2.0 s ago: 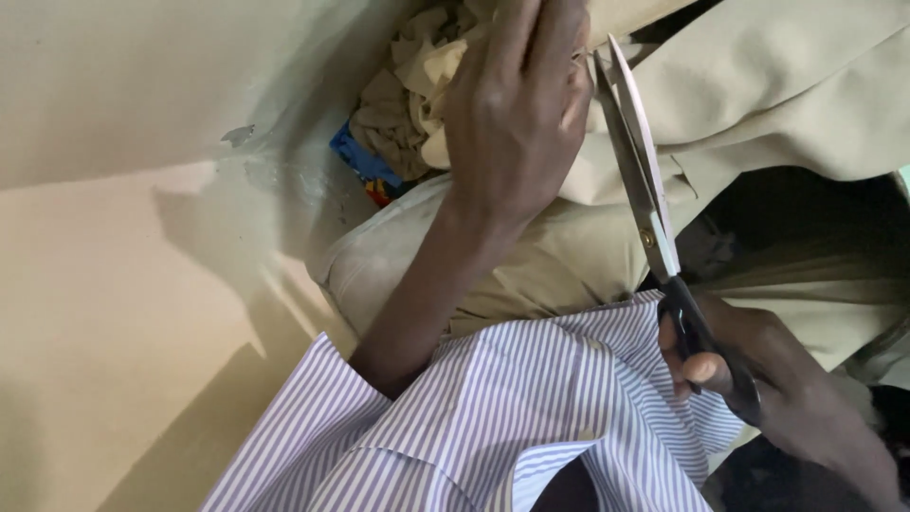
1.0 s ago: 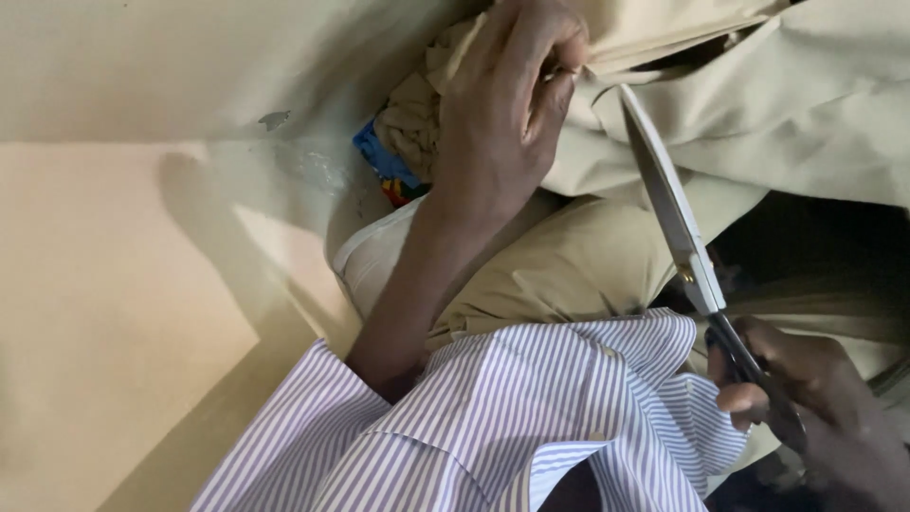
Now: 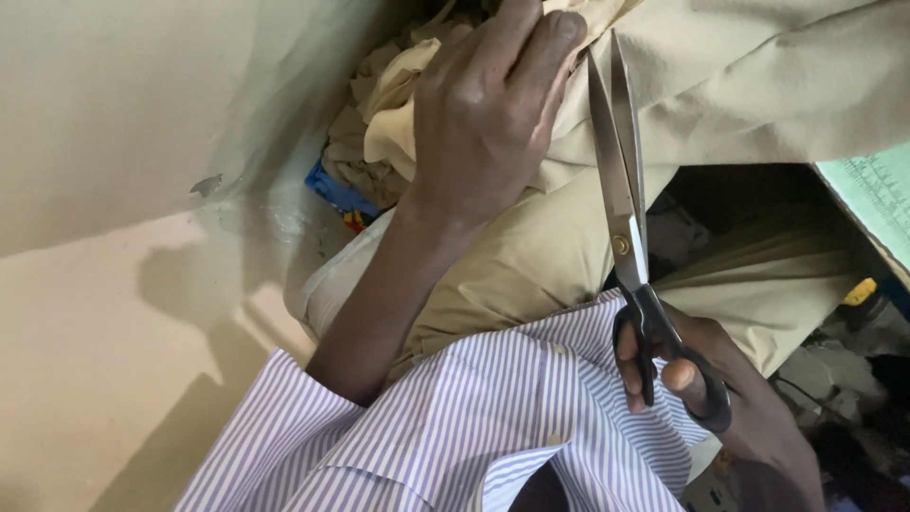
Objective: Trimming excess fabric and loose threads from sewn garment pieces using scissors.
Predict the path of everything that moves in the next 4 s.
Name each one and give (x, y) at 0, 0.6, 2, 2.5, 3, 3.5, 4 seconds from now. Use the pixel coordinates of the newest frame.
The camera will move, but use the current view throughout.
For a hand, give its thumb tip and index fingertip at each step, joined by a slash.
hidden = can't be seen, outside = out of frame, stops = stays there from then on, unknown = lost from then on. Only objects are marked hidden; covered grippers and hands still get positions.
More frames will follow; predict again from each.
black-handled tailor's scissors: (627, 242) (618, 256) (582, 256) (606, 245) (632, 237) (678, 234) (642, 249)
beige sewn garment fabric: (675, 92) (647, 89) (610, 106) (553, 112) (552, 113) (610, 123) (674, 103)
left hand: (565, 31)/(566, 32) (568, 58)/(559, 81) (489, 101)/(468, 82) (442, 81)/(441, 112) (432, 79)/(435, 114) (567, 93)/(552, 99) (581, 60)/(579, 59)
right hand: (673, 371)/(619, 368) (650, 389)/(618, 388) (627, 384)/(610, 379) (642, 383)/(644, 360) (661, 361)/(678, 345) (693, 359)/(687, 375) (698, 374)/(643, 380)

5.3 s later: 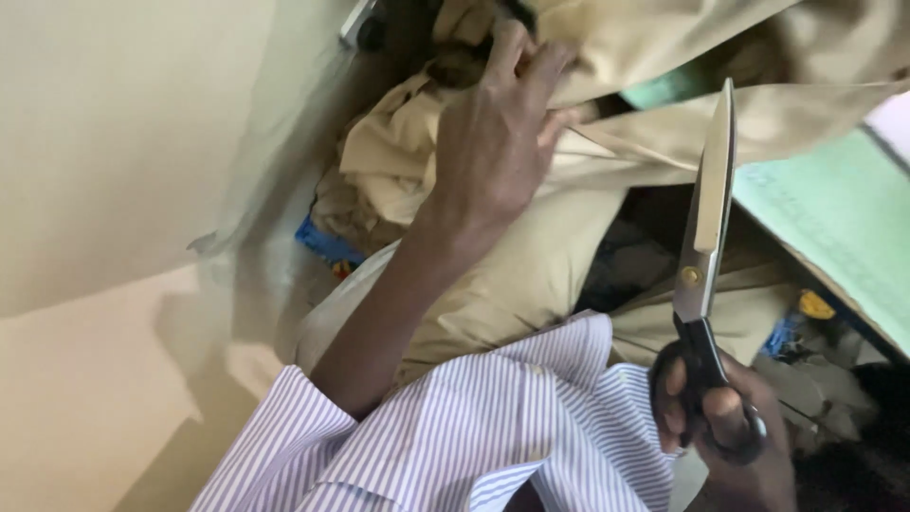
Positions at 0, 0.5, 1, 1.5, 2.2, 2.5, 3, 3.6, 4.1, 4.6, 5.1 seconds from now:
black-handled tailor's scissors: (697, 270) (780, 201) hidden hidden (597, 280) (726, 249) (534, 295) (535, 262) (557, 254) (583, 247) (587, 258)
beige sewn garment fabric: (619, 128) (658, 105) (658, 86) (742, 180) (614, 166) (577, 159) (538, 166) (466, 173) (443, 178) (449, 178) (558, 139)
left hand: (578, 114)/(561, 63) (536, 118)/(537, 110) (509, 93)/(527, 82) (589, 190)/(567, 107) (481, 204)/(481, 177) (458, 156)/(456, 164) (386, 169)/(381, 156) (358, 162)/(359, 174) (343, 160)/(354, 187) (353, 158)/(342, 177) (471, 141)/(454, 121)
right hand: (722, 396)/(665, 392) (769, 340)/(699, 323) unknown

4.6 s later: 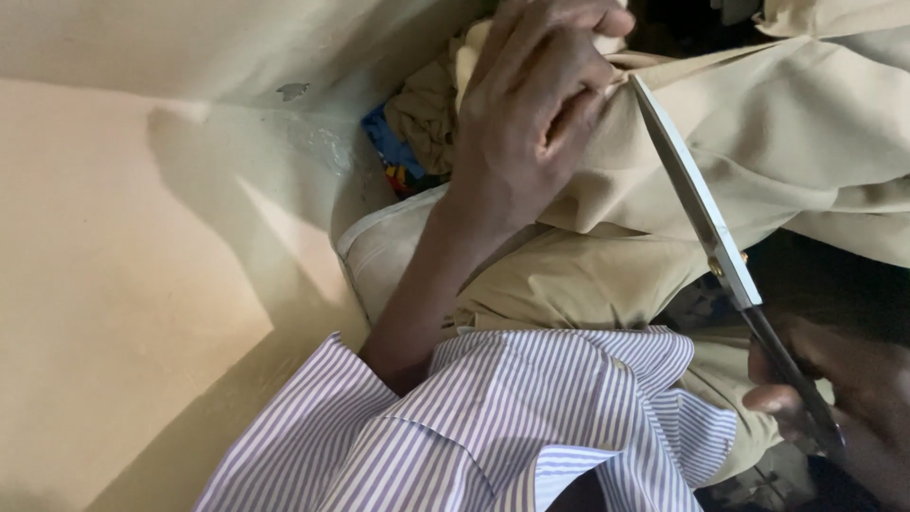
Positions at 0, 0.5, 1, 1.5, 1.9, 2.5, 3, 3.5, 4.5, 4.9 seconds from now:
black-handled tailor's scissors: (727, 260) (765, 278) (748, 291) (723, 302) (719, 306) (726, 271) (750, 265) (757, 309) (764, 323) (747, 320)
beige sewn garment fabric: (732, 135) (843, 140) (866, 133) (874, 128) (875, 122) (857, 126) (828, 125) (890, 131) outside outside
left hand: (606, 62)/(597, 80) (717, 99)/(733, 67) (746, 63)/(739, 102) (774, 86)/(751, 116) (738, 92)/(756, 79) (684, 51)/(725, 73) (668, 44)/(700, 88) (778, 129)/(771, 75) (851, 122)/(838, 138) (856, 137)/(834, 139)
right hand: (745, 396)/(760, 396) (792, 415)/(730, 405) (811, 442)/(714, 432) (745, 435)/(699, 441) (720, 433)/(705, 445) (760, 400)/(711, 385) (752, 399)/(752, 390) (772, 438)/(746, 438) (789, 465)/(699, 433) (738, 440)/(703, 447)

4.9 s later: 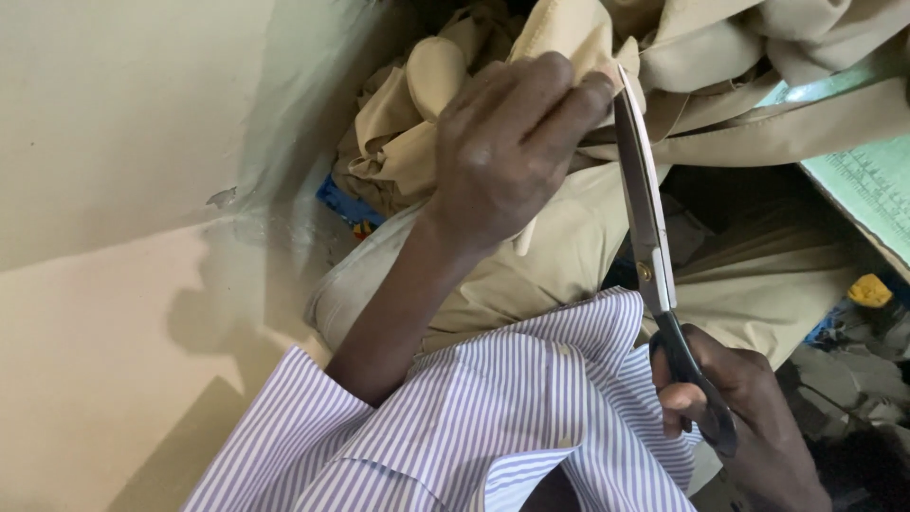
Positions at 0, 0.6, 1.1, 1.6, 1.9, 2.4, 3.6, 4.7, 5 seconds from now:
black-handled tailor's scissors: (651, 266) (802, 296) (687, 288) (547, 276) (556, 266) (598, 247) (595, 308) (594, 315) (589, 313)
beige sewn garment fabric: (668, 71) (739, 67) (638, 114) (542, 126) (513, 134) (487, 142) (630, 128) (612, 132) (612, 130)
left hand: (615, 79)/(594, 89) (660, 55)/(668, 43) (449, 132)/(449, 134) (415, 121)/(404, 133) (396, 127)/(398, 146) (383, 133)/(394, 156) (520, 143)/(533, 95) (556, 146)/(557, 146) (549, 145)/(542, 131)
right hand: (667, 389)/(662, 404) (809, 445)/(728, 419) (704, 429)/(671, 420) (585, 404)/(582, 387) (597, 397)/(599, 373) (644, 382)/(658, 356) (633, 436)/(599, 424) (617, 438)/(602, 439) (607, 430)/(603, 441)

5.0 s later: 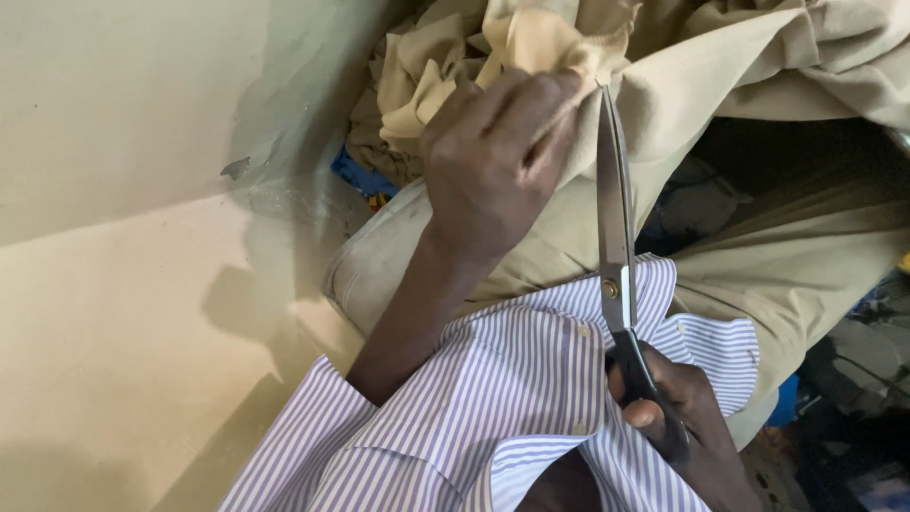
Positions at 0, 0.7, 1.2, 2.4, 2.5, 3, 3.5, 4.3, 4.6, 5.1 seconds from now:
black-handled tailor's scissors: (616, 282) (641, 260) (683, 230) (735, 250) (733, 250) (724, 252) (730, 260) (880, 293) (755, 260) (617, 261)
beige sewn garment fabric: (647, 78) (669, 68) (663, 33) (830, 52) (835, 48) (842, 18) (822, 29) (866, 85) (718, 75) (632, 88)
left hand: (576, 98)/(569, 81) (564, 65)/(566, 56) (552, 27)/(562, 64) (724, 40)/outside (717, 38)/outside (754, 16)/(739, 55) (738, 38)/(741, 32) (647, 236)/(661, 230) (544, 109)/(531, 105) (520, 87)/(513, 80)
right hand: (633, 400)/(627, 411) (676, 388)/(642, 385) (705, 365)/(704, 347) (766, 381)/(692, 367) (769, 383)/(690, 370) (750, 380)/(690, 381) (747, 378)/(715, 397) (858, 427)/(767, 399) (758, 397)/(717, 406) (652, 394)/(629, 371)

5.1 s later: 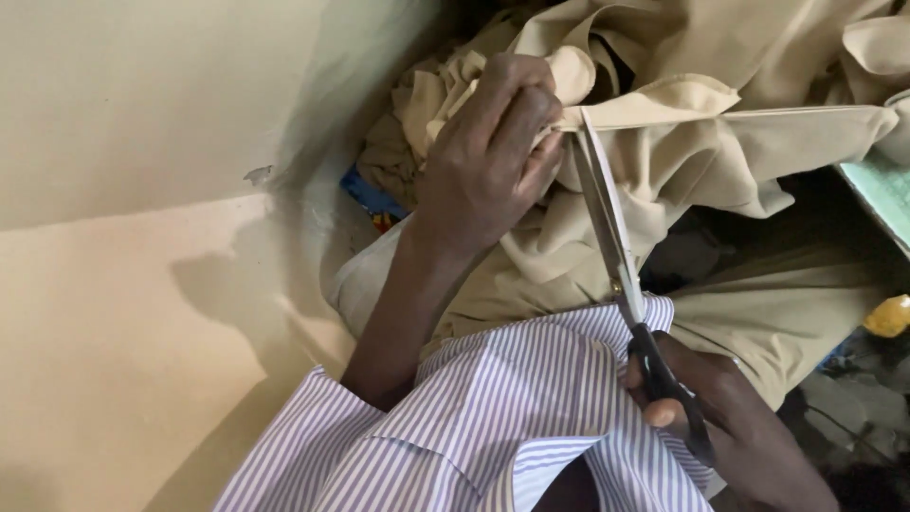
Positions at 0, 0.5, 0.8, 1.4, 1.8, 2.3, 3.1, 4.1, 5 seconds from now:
black-handled tailor's scissors: (623, 284) (666, 274) (669, 288) (691, 270) (710, 295) (674, 322) (666, 315) (704, 301) (747, 296)
beige sewn garment fabric: (654, 128) (635, 123) (650, 123) (628, 134) (643, 141) (749, 146) (738, 133) (745, 125) (773, 92)
left hand: (552, 118)/(551, 110) (551, 103)/(545, 140) (567, 125)/(561, 138) (549, 99)/(546, 124) (605, 167)/(608, 133) (678, 140)/(680, 127) (692, 130)/(685, 150) (676, 111)/(698, 99) (728, 85)/(728, 70)
right hand: (652, 409)/(627, 391) (689, 403)/(693, 392) (716, 408)/(693, 406) (713, 394)/(729, 390) (734, 416)/(722, 421) (717, 449)/(645, 433) (665, 431)/(645, 423) (735, 415)/(688, 427) (763, 405)/(750, 413)

